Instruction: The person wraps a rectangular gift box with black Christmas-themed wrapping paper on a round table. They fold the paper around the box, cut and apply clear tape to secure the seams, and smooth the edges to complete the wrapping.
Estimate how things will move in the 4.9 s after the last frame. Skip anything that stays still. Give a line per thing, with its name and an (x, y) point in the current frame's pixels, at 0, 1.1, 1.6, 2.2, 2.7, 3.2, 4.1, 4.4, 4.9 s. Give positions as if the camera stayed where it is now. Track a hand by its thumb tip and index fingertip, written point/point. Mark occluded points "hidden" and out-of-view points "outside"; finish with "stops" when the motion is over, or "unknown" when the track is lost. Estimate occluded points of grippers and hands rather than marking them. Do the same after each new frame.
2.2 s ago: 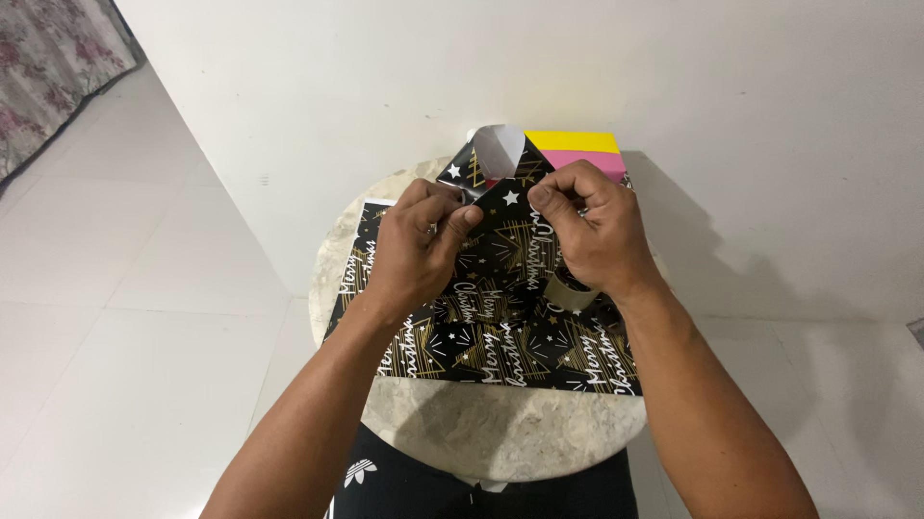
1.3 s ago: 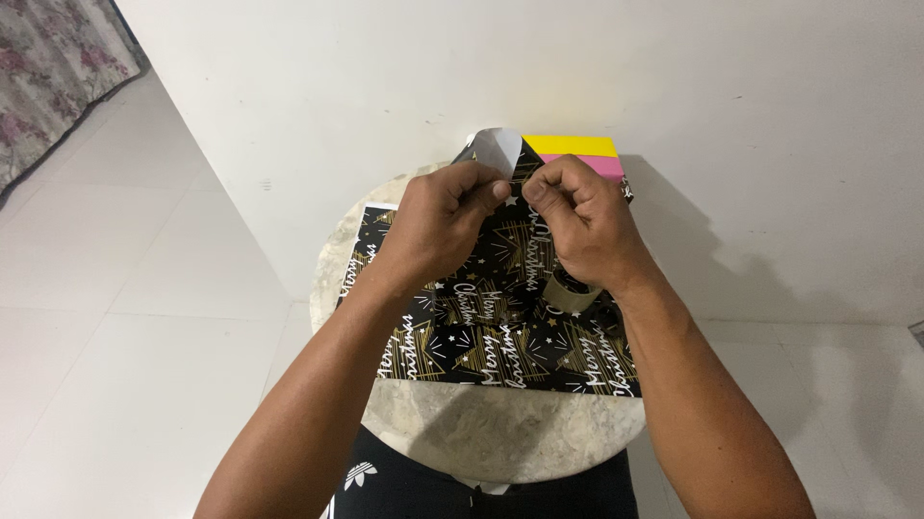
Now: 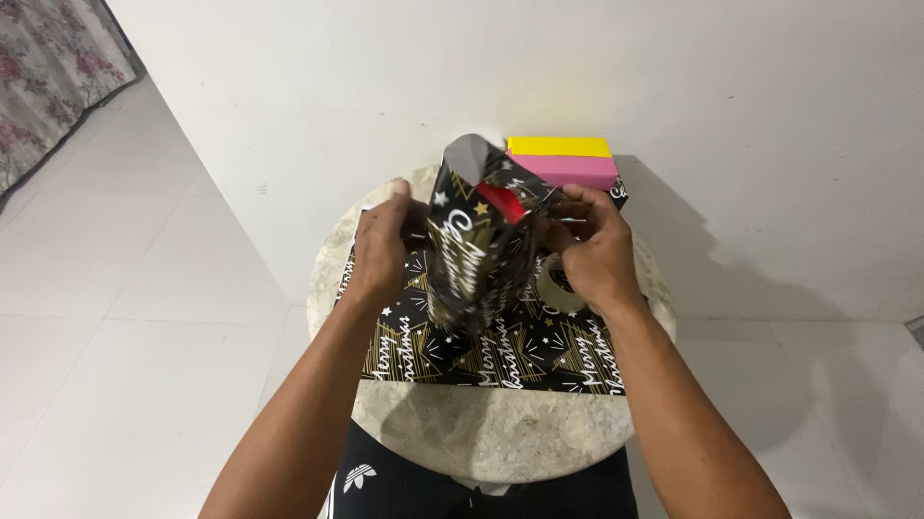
gift box in black Christmas wrapping paper: (482, 238) (514, 251) (509, 252) (510, 251) (512, 252) (515, 256) stops
left hand: (399, 187)/(432, 219) (496, 266)/(439, 207) (493, 263)/(487, 205) (497, 259)/(499, 221) (498, 258)/(496, 227) (511, 269)/(519, 232) (521, 267)/(516, 241) stops
right hand: (539, 226)/(563, 189) (602, 241)/(586, 201) (530, 259)/(559, 203) (522, 271)/(534, 225) (535, 265)/(546, 245) (536, 261)/(545, 248) (538, 262)/(546, 251) (539, 260)/(547, 253) (541, 266)/(565, 254)

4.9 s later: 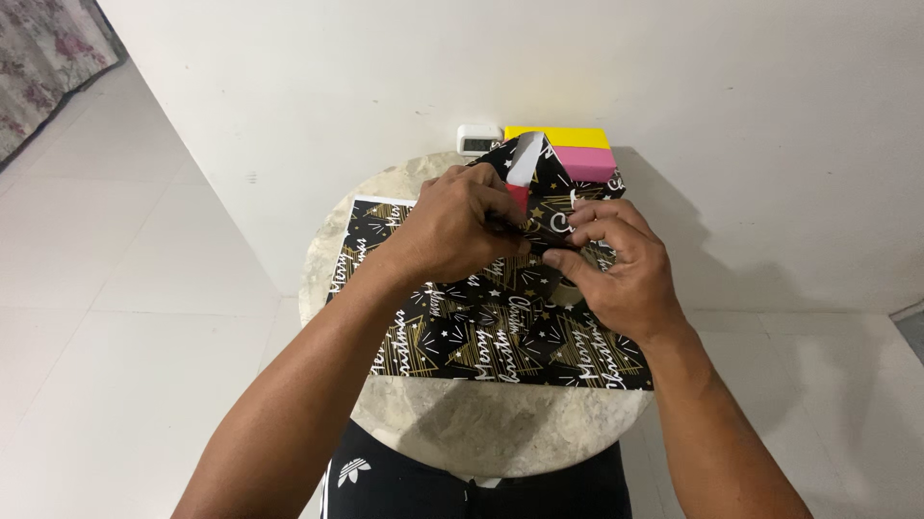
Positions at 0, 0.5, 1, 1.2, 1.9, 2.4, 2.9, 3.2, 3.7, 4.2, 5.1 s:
left hand: (525, 257)/(516, 229) (525, 259)/(516, 227) (530, 254)/(520, 228) (530, 256)/(518, 229) (526, 251)/(514, 230) (526, 253)/(515, 225) (530, 255)/(514, 226) (526, 257)/(512, 224) (523, 251)/(514, 228) (510, 259)/(514, 213) (481, 232)/(475, 228)
right hand: (545, 258)/(570, 246) (552, 252)/(566, 252) (541, 253)/(560, 248) (538, 251)/(559, 245) (525, 241)/(539, 239) (563, 182)/(560, 188) (538, 251)/(558, 247) (559, 260)/(571, 259) (526, 231)/(539, 224) (536, 254)/(553, 247) (550, 234)/(557, 222)

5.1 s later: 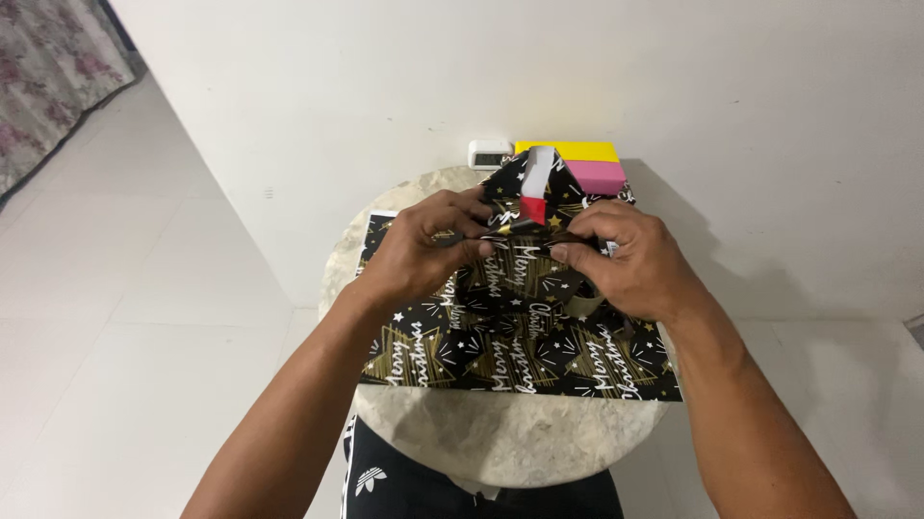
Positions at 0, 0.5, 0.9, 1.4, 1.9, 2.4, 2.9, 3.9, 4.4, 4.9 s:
gift box in black Christmas wrapping paper: (520, 257) (522, 264) (520, 264) (521, 263) (522, 263) (519, 264) (508, 266) (506, 272) (520, 263) (521, 261)
left hand: (489, 251)/(482, 247) (499, 263)/(501, 243) (509, 264)/(513, 245) (507, 271)/(517, 236) (506, 269)/(513, 239) (512, 265)/(513, 243) (507, 261)/(514, 244) (509, 260)/(514, 243) (511, 261)/(513, 241) (499, 256)/(490, 234)
right hand: (557, 252)/(564, 240) (552, 261)/(558, 253) (548, 264)/(555, 254) (550, 263)/(558, 251) (548, 262)/(560, 253) (538, 271)/(549, 248) (497, 277)/(504, 232) (499, 259)/(508, 237) (555, 269)/(564, 246) (559, 258)/(567, 253)

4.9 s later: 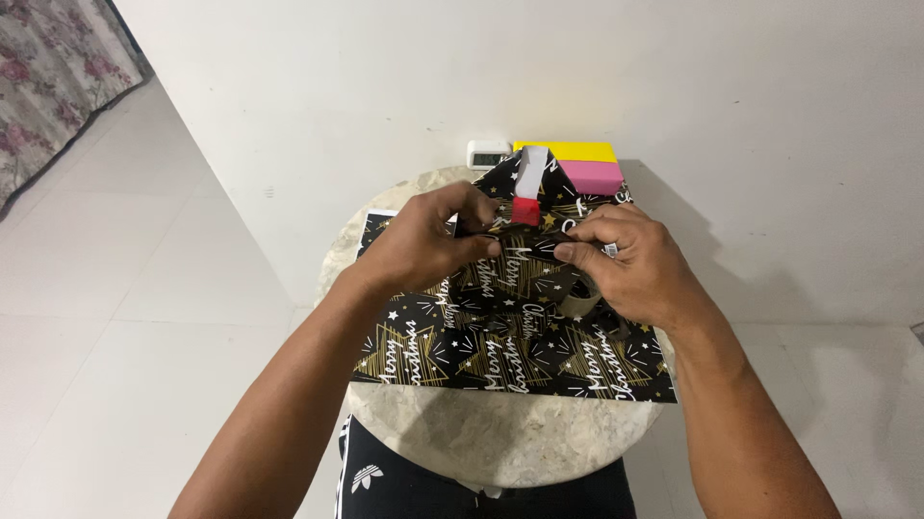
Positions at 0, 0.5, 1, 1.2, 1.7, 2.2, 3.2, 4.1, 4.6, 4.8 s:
left hand: (497, 250)/(489, 228) (499, 237)/(484, 239) (493, 226)/(488, 216) (496, 223)/(489, 203) (489, 219)/(495, 167) (480, 229)/(511, 225) (492, 231)/(508, 214) (495, 212)/(497, 199) (500, 192)/(489, 195) (498, 192)/(487, 198)
right hand: (557, 252)/(566, 247) (558, 249)/(571, 254) (559, 244)/(573, 258) (560, 236)/(564, 244) (561, 230)/(567, 211) (567, 238)/(538, 228) (532, 264)/(538, 221) stops

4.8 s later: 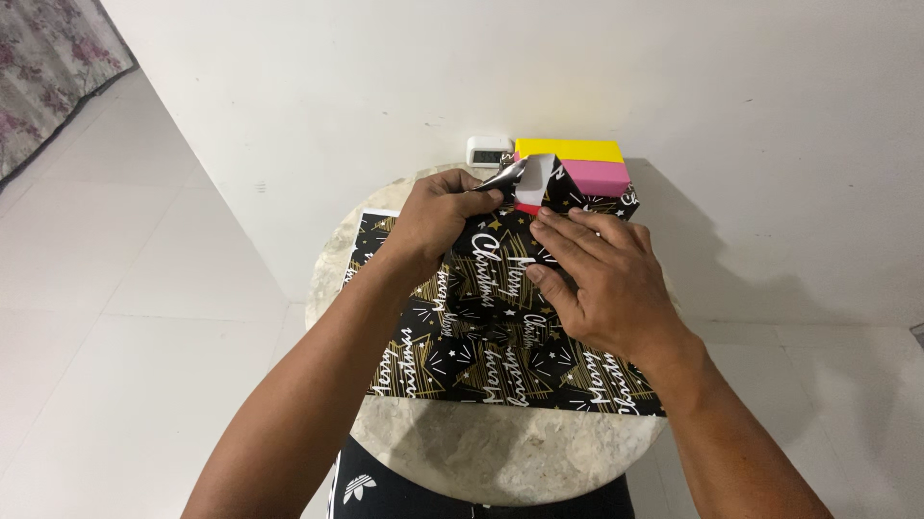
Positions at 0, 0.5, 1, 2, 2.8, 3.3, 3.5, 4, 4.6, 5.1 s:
left hand: (497, 196)/(486, 202) (500, 196)/(488, 199) (497, 229)/(493, 202) (494, 229)/(493, 200) (494, 227)/(493, 195) (493, 226)/(491, 198) (495, 226)/(492, 201) (496, 226)/(485, 181) (498, 224)/(492, 197) (497, 227)/(490, 198)
right hand: (532, 273)/(536, 232) (498, 283)/(511, 218) (498, 282)/(510, 215) (480, 200)/(489, 185) (500, 189)/(511, 188) (499, 165)/(505, 162) (496, 199)/(502, 156) (507, 205)/(512, 186) (507, 201)/(511, 182) (502, 187)/(504, 184)

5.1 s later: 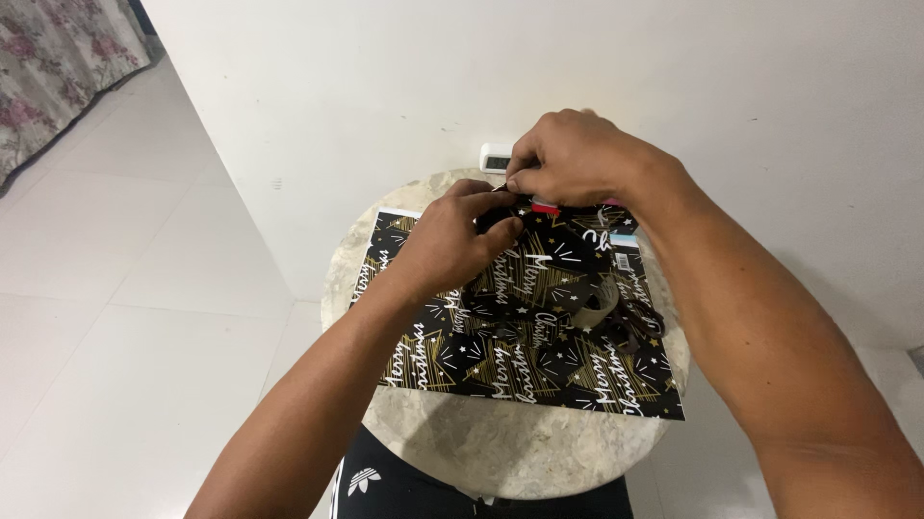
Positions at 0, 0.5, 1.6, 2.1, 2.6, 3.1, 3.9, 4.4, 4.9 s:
left hand: (516, 226)/(510, 199) (515, 225)/(508, 205) (515, 226)/(508, 198) (515, 226)/(506, 198) (520, 229)/(522, 184) (519, 229)/(521, 175) (523, 228)/(528, 176) (519, 231)/(530, 179) (516, 229)/(522, 189)
right hand: (522, 189)/(523, 187) (519, 184)/(512, 189) (531, 183)/(534, 177) (543, 192)/(545, 173) (543, 172)/(536, 168) (539, 169)/(539, 167) (536, 169)/(536, 171) (578, 208)/(575, 198) (573, 219)/(573, 211)

